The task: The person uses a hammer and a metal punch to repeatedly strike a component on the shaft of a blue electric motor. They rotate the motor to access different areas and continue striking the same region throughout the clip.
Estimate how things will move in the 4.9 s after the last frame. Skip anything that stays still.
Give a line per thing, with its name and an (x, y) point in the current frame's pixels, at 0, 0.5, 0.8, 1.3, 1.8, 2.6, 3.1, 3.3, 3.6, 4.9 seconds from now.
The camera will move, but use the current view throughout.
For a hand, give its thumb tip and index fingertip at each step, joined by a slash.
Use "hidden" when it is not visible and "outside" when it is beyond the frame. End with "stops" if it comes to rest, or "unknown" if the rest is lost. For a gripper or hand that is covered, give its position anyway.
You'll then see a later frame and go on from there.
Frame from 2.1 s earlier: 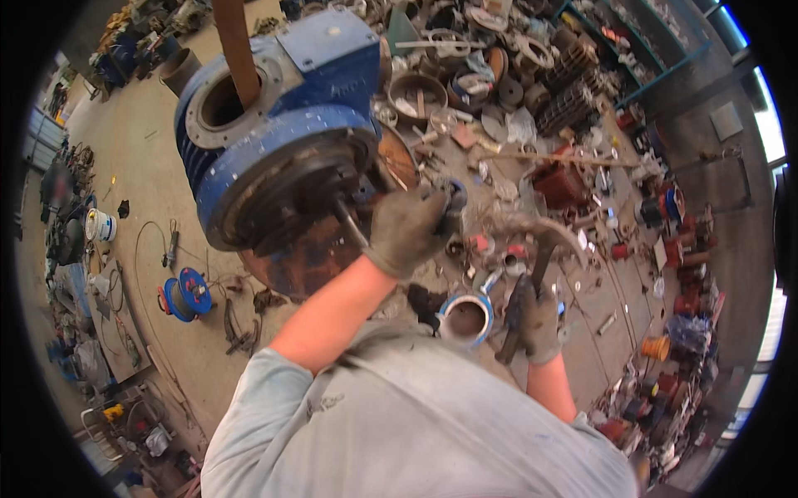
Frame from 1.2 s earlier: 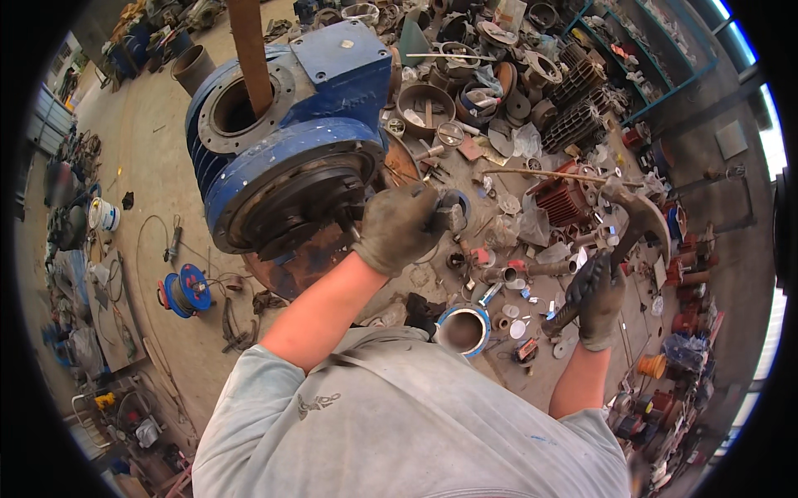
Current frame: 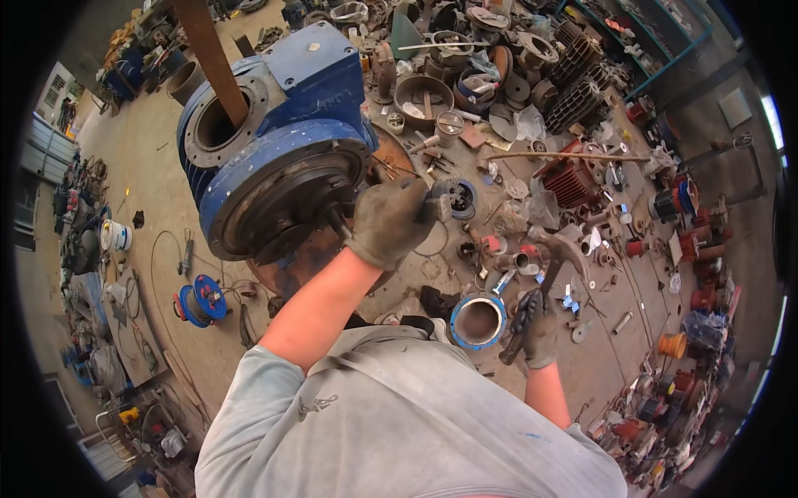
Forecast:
claw hammer: (545, 285) (621, 264) (547, 262) (524, 298) (624, 271) (539, 309) (447, 380) (409, 404) (378, 433) outside
steel chisel punch: (429, 208) (425, 204) (425, 201) (437, 208) (425, 200) (467, 258) (326, 288) (311, 288) (305, 287) (312, 277)
left hand: (431, 203)/(419, 202) (425, 200)/(416, 198) (425, 197)/(415, 197) (438, 205)/(428, 205) (426, 197)/(415, 196) (482, 278)/(464, 245) (348, 329)/(339, 323) (334, 314)/(318, 311) (329, 302)/(311, 296) (327, 296)/(328, 280)
right hand: (537, 292)/(526, 303) (610, 280)/(586, 287) (557, 305)/(539, 311) (515, 304)/(510, 316) (610, 276)/(593, 291) (524, 317)/(515, 325) (430, 378)/(420, 388) (395, 399)/(384, 407) (366, 425)/(355, 430) outside

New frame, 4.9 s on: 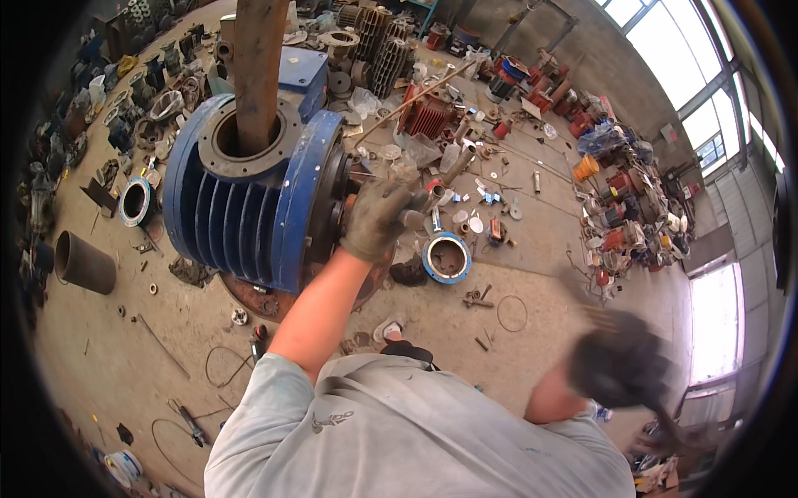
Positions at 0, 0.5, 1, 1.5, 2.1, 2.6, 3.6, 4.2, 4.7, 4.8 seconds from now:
claw hammer: (642, 383) (516, 319) (685, 356) (508, 333) (509, 307) (709, 372) (507, 299) (726, 350) (522, 342) (503, 347)
steel chisel punch: (401, 212) (410, 214) (394, 207) (429, 215) (419, 205) (415, 197) (418, 195) (417, 192) (447, 291) (424, 295)
left hand: (423, 212)/(418, 198) (428, 209)/(421, 205) (425, 207)/(414, 198) (450, 210)/(438, 204) (429, 204)/(430, 191) (429, 192)/(424, 182) (431, 194)/(429, 180) (424, 179)/(418, 178) (469, 274)/(452, 260) (427, 289)/(414, 281)
right hand: (642, 370)/(616, 360) (499, 320)/(496, 333) (691, 349)/(666, 358) (489, 334)/(486, 350) (481, 309)/(480, 324) (687, 349)/(670, 341) (479, 298)/(477, 317) (667, 335)/(646, 317) (508, 342)/(504, 355) (492, 347)/(491, 360)

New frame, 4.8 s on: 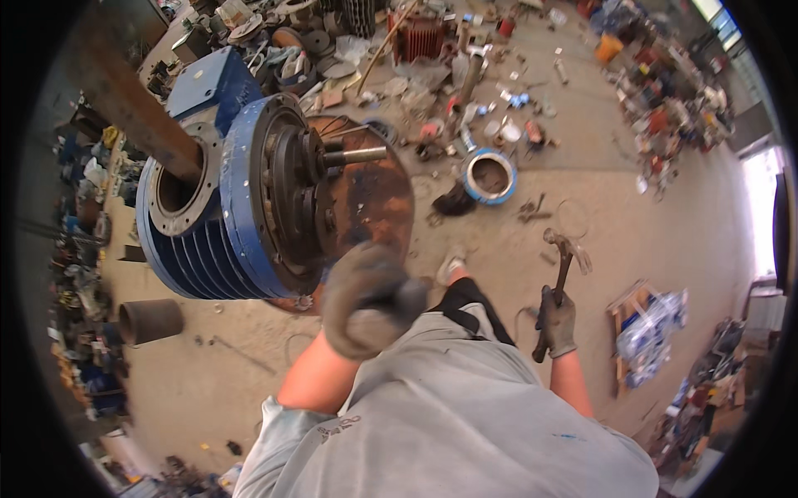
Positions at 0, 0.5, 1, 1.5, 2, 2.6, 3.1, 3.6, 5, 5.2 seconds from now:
claw hammer: (559, 284) (480, 261) (429, 203) (424, 212) (419, 211) (420, 217) (428, 230) (439, 229) (545, 175) (551, 167)
steel chisel punch: (405, 299) (248, 293) (253, 292) (260, 276) (249, 280) hidden hidden hidden (377, 226) hidden
left hand: (403, 295)/(393, 280) (200, 246)/(190, 222) (206, 233)/(190, 211) (222, 232)/(199, 214) (228, 266)/(197, 238) (219, 340)/(161, 319) (224, 367)/(137, 362) (218, 358)/(149, 333) (401, 234)/(387, 218) (372, 241)/(361, 223)
right hand: (546, 287)/(546, 302) (479, 263)/(482, 259) (442, 214)/(438, 197) (439, 222)/(436, 206) (433, 216)/(429, 201) (441, 206)/(434, 196) (438, 248)/(433, 244) (450, 247)/(446, 241) (539, 171)/(538, 182) (546, 168)/(546, 178)

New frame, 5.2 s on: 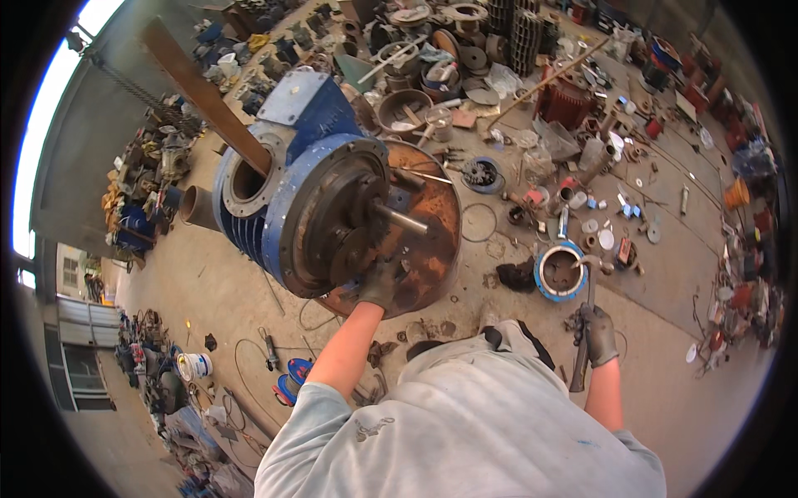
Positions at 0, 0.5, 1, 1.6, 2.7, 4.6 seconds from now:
claw hammer: (589, 308) (595, 285) (596, 265) (600, 279) (431, 200) hidden
long rusty bar: (208, 100) (208, 100) (199, 119) (200, 111) (203, 95) (187, 88)
left hand: (400, 279)/(400, 259) (291, 215)/(221, 201) (225, 102)/(195, 110) (228, 104)/(201, 112) (245, 91)/(205, 98) (240, 123)/(202, 100)
right hand: (585, 305)/(580, 313) (588, 274)/(586, 283) (587, 269)/(586, 280) (594, 269)/(591, 279) (441, 210)/(444, 202) (146, 102)/(161, 81)

